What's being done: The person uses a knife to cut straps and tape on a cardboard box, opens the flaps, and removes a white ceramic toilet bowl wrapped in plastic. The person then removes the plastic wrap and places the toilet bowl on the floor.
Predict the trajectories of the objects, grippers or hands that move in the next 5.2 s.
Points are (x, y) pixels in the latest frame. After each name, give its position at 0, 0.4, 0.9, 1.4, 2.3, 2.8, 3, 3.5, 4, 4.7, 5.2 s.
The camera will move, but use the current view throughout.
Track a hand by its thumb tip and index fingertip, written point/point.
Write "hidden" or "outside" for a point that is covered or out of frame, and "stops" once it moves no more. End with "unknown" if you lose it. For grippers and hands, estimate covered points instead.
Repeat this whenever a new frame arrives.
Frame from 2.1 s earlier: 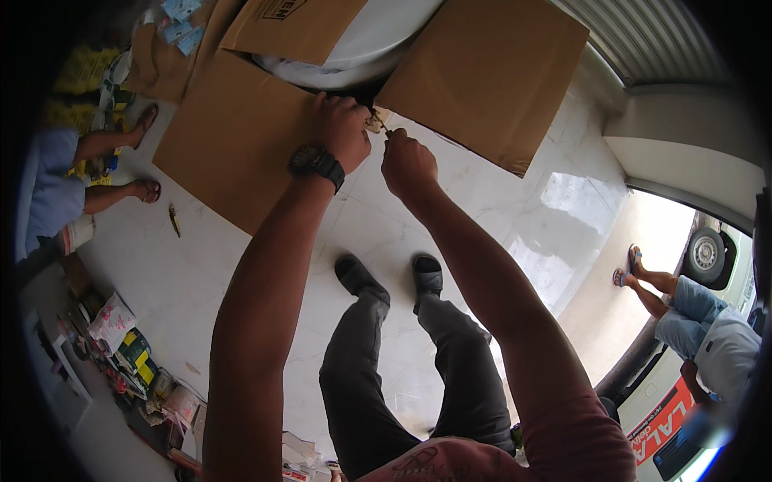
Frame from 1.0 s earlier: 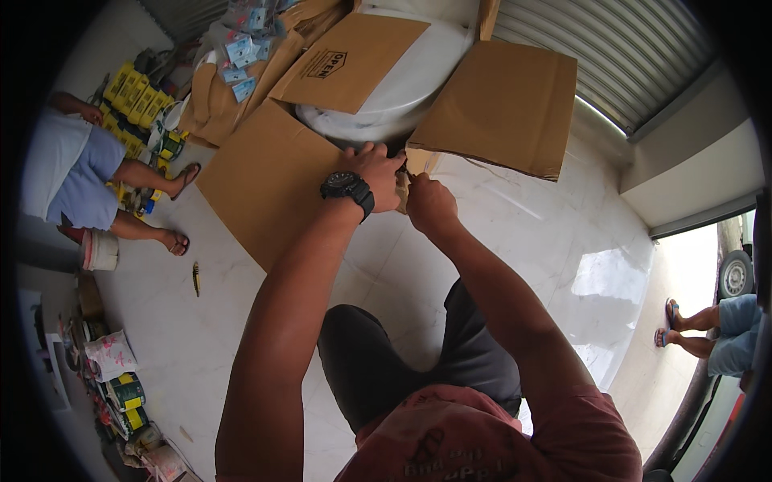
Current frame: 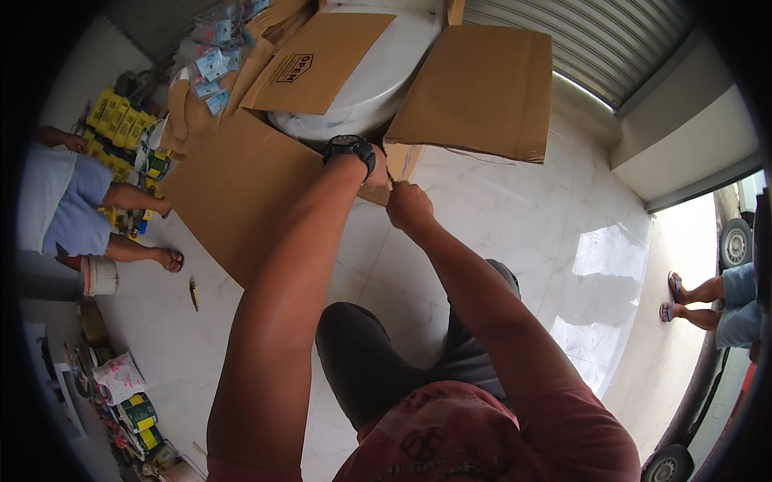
folding knife: (392, 184) (399, 200) (390, 198) (386, 199) (401, 211) (415, 223) (451, 248) (442, 254) (255, 128) (247, 126) (244, 125)
large cardboard toilet box: (362, 114) (356, 118) (353, 132) (340, 147) (349, 172) (342, 151) (344, 122) (358, 64) (355, 82) (333, 107) (290, 95)
left hand: (369, 184)/(369, 172) (374, 181)/(370, 174) (372, 196)/(366, 190) (365, 212)/(363, 207) (354, 232)/(353, 224) (354, 233)/(351, 225) (367, 221)/(363, 222) (270, 143)/(237, 140) (277, 142)/(258, 145) (270, 133)/(290, 74) (249, 96)/(252, 47)
right hand: (397, 201)/(399, 198) (404, 215)/(406, 212) (399, 211)/(401, 209) (395, 210)/(398, 206) (404, 220)/(411, 223) (416, 232)/(425, 236) (453, 258)/(465, 262) (454, 273)/(472, 279) (258, 133)/(251, 154) (235, 124)/(230, 136) (231, 126)/(233, 138)

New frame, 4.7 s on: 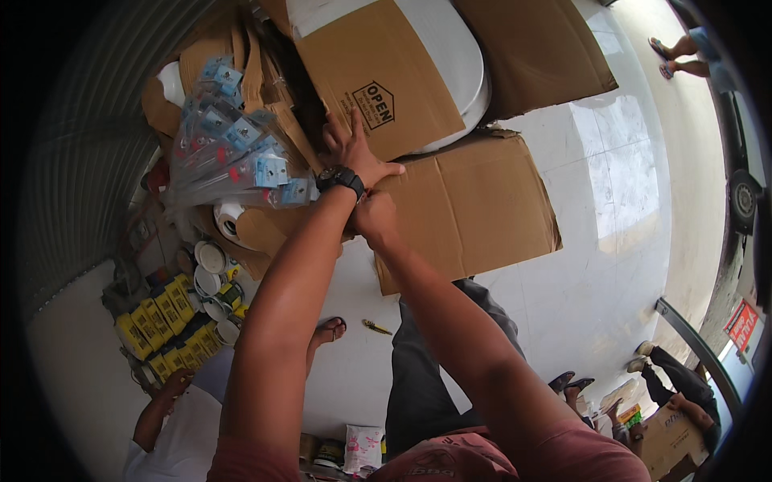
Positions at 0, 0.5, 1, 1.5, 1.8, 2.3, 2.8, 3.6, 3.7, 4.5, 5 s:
folding knife: (391, 180) (364, 183) (353, 185) (344, 187) (360, 188) (352, 180) (350, 182) (364, 179) (363, 187) (374, 172) (374, 173)
large cardboard toilet box: (434, 108) (408, 128) (437, 120) (385, 118) (385, 108) (373, 118) (373, 129) (372, 152) (372, 156) (389, 140) (381, 112)
left hand: (395, 167)/(350, 111) (349, 159)/(326, 119) (412, 162)/(418, 118) (329, 170)/(324, 146) (328, 181)/(342, 149) (345, 180)/(346, 166) (339, 176)/(355, 161) (362, 172)/(397, 174) (366, 178)/(397, 174) (380, 175)/(392, 156) (385, 159)/(392, 145)
right hand: (356, 189)/(354, 202) (358, 194)/(361, 201) (349, 194)/(356, 196) (341, 207)/(350, 205) (352, 203)/(363, 208) (341, 192)/(350, 200) (342, 199)/(348, 202) (354, 184)/(359, 185) (359, 187)/(362, 186) (364, 181)/(373, 179) (367, 184)/(374, 179)

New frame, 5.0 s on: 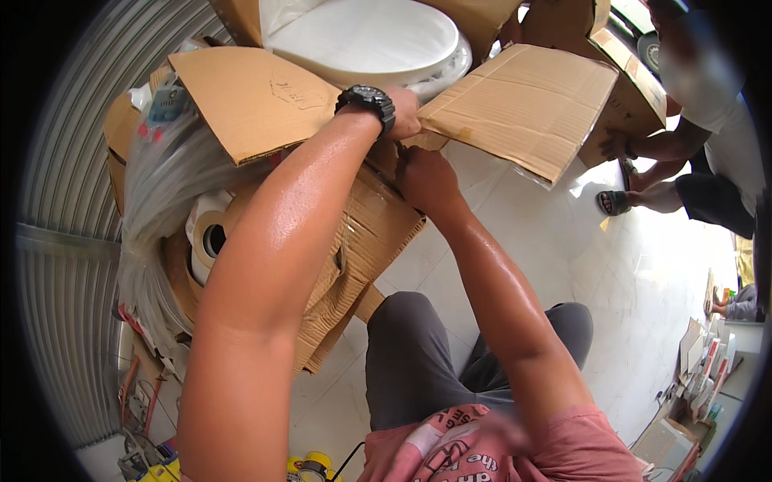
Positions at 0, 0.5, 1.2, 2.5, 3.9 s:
folding knife: (401, 148) hidden hidden hidden (417, 212)
large cardboard toilet box: (380, 78) (389, 64) (374, 63) (404, 82) (429, 88)
left hand: (408, 120)/(405, 114) (408, 123)/(401, 118) (433, 125)/(409, 124) (467, 142)/(446, 141) (492, 150)/(474, 142)
right hand: (398, 163)/(403, 161) (400, 160)/(400, 161) (400, 179)/(401, 177) (399, 184)/(397, 176) (422, 219)/(423, 217)

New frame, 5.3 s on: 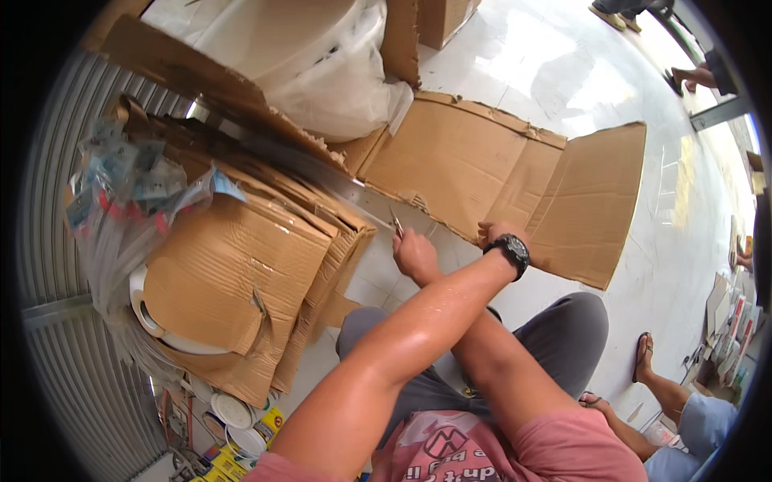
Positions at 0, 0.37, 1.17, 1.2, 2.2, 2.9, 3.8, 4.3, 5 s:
folding knife: (398, 227) (443, 210) (505, 197) (505, 197) (478, 204) (485, 209) outside outside outside
large cardboard toilet box: (338, 108) (307, 67) (298, 142) (299, 136) (301, 85) (273, 85) outside (261, 3) (249, 7)
white toilet seat with lid: (271, 30) (271, 30) (271, 30) (271, 30) (271, 30) (261, 40) (262, 24) outside outside
clear plastic wrap: (332, 78) (332, 78) (332, 78) (332, 78) (313, 91) (345, 72) stops
left hand: (504, 251)/(497, 245) (504, 230)/(498, 214) (294, 163)/(262, 161) (297, 162)/(264, 162) (357, 114)/(353, 109) (301, 53)/(295, 62) (268, 48)/(304, 62) unknown
right hand: (394, 234)/(403, 237) (435, 237)/(439, 239) (516, 208)/(515, 205) (516, 208)/(516, 206) (492, 205)/(494, 209) (500, 209)/(502, 206) outside outside outside

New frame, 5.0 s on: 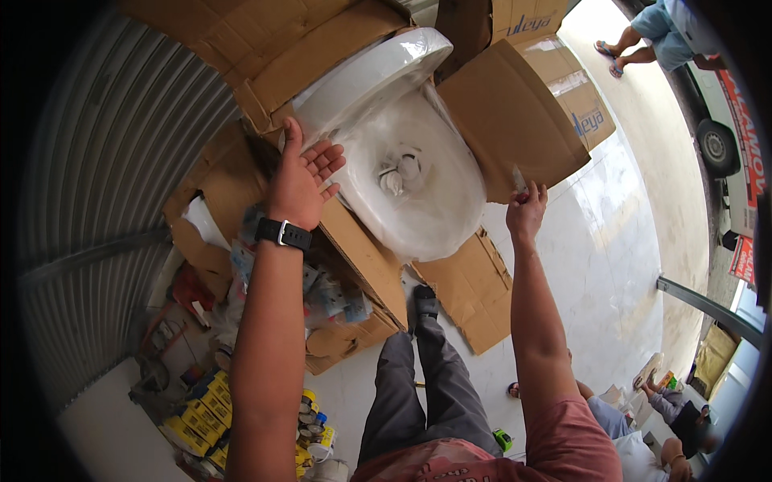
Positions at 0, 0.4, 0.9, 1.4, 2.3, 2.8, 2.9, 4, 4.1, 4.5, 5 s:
folding knife: (520, 187) (499, 191) (423, 178) (469, 204) hidden hidden hidden (472, 278) (474, 298) (448, 284) (339, 278)
large cardboard toilet box: (404, 169) (385, 147) stops
white toilet seat with lid: (368, 80) (379, 100) (362, 112) (377, 114) (352, 115) (346, 93) (353, 90) (405, 163) (413, 164) (374, 179) (374, 179)
small bagged seat fitting: (409, 165) (409, 165) (412, 166) (450, 189) hidden hidden hidden hidden hidden hidden hidden
small bagged seat fitting: (391, 182) (391, 182) (391, 182) (391, 182) (385, 174) (407, 176) (413, 178) hidden hidden hidden hidden
left hand: (284, 123)/(330, 147) (302, 152)/(334, 155) (287, 160)/(327, 161) (291, 166)/(323, 167) (276, 170)/(319, 166) (270, 170)/(312, 162) (271, 171)/(312, 163) (397, 209)/(400, 216) (408, 203)/(410, 214) (401, 223)/(383, 223) (315, 256)/(344, 249)
right hand: (516, 194)/(534, 182) (478, 203)/(494, 203) (410, 181)/(425, 180) (458, 207)/(467, 201) (398, 183)/(397, 172) (417, 182)/(419, 182) (420, 186)/(423, 186) (472, 289)/(479, 289) (475, 314)/(476, 316) (447, 309)/(454, 287) (345, 301)/(348, 274)

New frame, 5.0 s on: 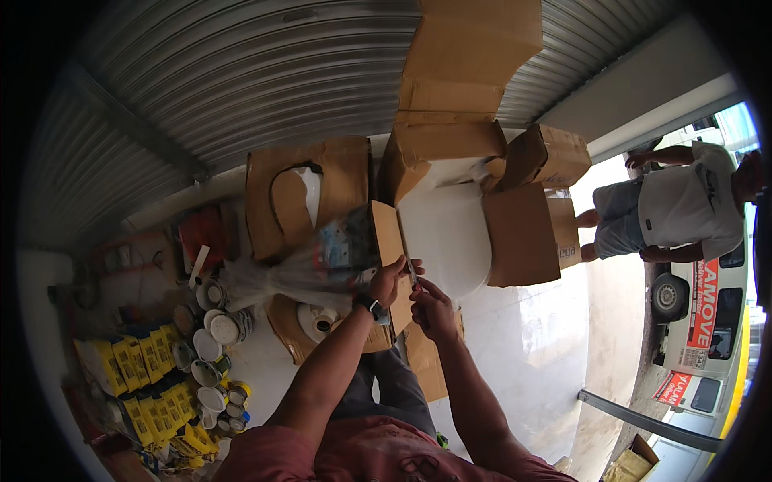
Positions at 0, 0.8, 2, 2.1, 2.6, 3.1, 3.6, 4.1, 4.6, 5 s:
folding knife: (414, 280) (398, 285) (447, 171) (453, 167) (497, 236) (434, 211) (388, 194) (428, 234) hidden hidden
large cardboard toilet box: (446, 217) (446, 217) (441, 213) (438, 221) (431, 220) (436, 224) (430, 225) (426, 230) (424, 239) (416, 224)
cardboard packing insert: (449, 141) (449, 141) (456, 141) (458, 135) (474, 201) (420, 322) hidden hidden hidden hidden
clear plastic wrap: (449, 174) (449, 174) (449, 174) (449, 174) (449, 174) (449, 174) (449, 174) (420, 166) (421, 183) (437, 171)
left hand: (405, 259)/(419, 264) (393, 272)/(399, 269) (400, 196)/(379, 167) (391, 196)/(369, 178) (371, 191)/(369, 185) (372, 190)/(371, 182) (367, 189)/(365, 183) (368, 187)/(362, 182) (364, 185)/(354, 180) (363, 192)/(356, 184)
right hand: (416, 294)/(415, 280) (399, 301)/(400, 287) (451, 145)/(450, 155) (460, 136)/(454, 145) (497, 210)/(498, 207) (431, 345)/(434, 346) (388, 209)/(393, 208) (422, 206)/(421, 209) (387, 216)/(389, 216) (361, 219)/(363, 216)

